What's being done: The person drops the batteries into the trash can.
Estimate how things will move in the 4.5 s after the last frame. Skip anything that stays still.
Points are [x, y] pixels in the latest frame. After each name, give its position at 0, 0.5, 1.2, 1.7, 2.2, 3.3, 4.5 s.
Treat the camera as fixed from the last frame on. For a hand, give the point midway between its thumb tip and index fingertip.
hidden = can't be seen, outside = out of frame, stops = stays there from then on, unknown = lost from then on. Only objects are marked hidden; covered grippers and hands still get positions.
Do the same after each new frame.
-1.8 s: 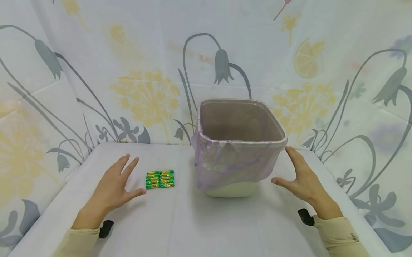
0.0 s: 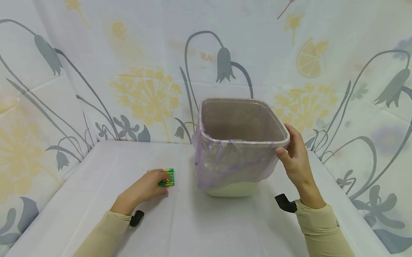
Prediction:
green and yellow battery: [167, 184] [168, 186] [170, 190] [171, 192] [171, 192] [169, 176] [218, 113]
left hand: [172, 186] [174, 190] [176, 192] [178, 194] [177, 194] [176, 179] [225, 114]
right hand: [281, 135] [281, 133] [279, 132] [279, 132] [277, 132] [270, 134] [271, 130]

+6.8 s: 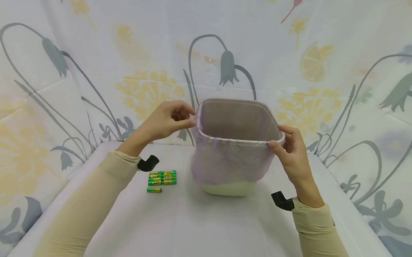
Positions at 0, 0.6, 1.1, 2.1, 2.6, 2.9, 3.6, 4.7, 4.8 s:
green and yellow battery: [154, 190] [154, 190] [155, 191] [156, 192] [157, 193] [157, 193] [162, 187] [202, 109] [212, 108]
left hand: [198, 121] [176, 169] [166, 189] [162, 195] [162, 196] [162, 196] [169, 187] [208, 108] [217, 107]

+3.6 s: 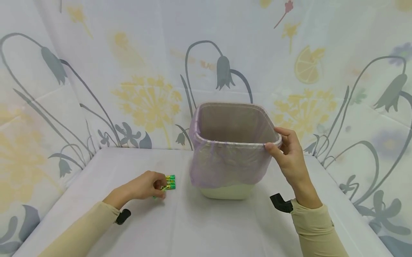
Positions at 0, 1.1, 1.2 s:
green and yellow battery: [161, 191] [198, 112] [208, 111]
left hand: [168, 191] [205, 112] [214, 110]

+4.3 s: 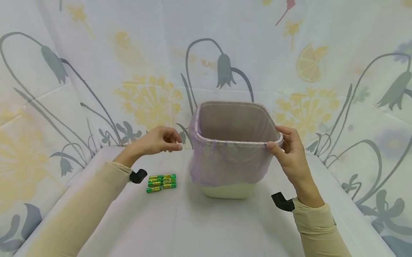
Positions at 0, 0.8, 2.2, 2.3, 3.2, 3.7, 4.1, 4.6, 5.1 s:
green and yellow battery: [153, 190] [153, 190] [155, 193] [155, 193] [158, 182] [169, 140] [184, 113] [220, 110] [232, 120]
left hand: [183, 146] [162, 185] [160, 195] [161, 195] [166, 181] [176, 139] [192, 113] [227, 111] [238, 121]

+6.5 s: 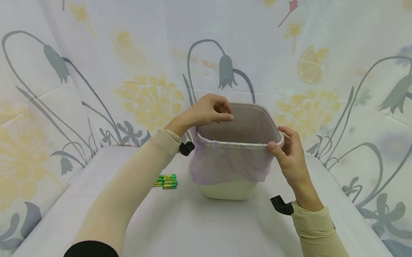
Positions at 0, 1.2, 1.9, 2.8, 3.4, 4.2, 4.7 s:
left hand: [233, 117] [181, 176] [177, 188] [176, 189] [175, 189] [176, 194] [176, 194]

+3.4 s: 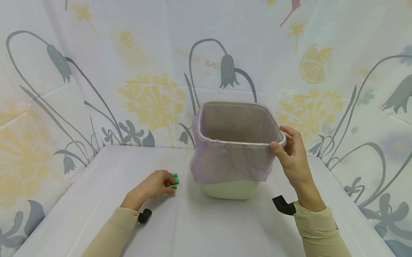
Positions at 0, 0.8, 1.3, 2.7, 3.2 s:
green and yellow battery: [172, 187] [174, 191] [174, 191] [173, 160] [186, 124]
left hand: [177, 188] [178, 193] [178, 193] [179, 160] [192, 126]

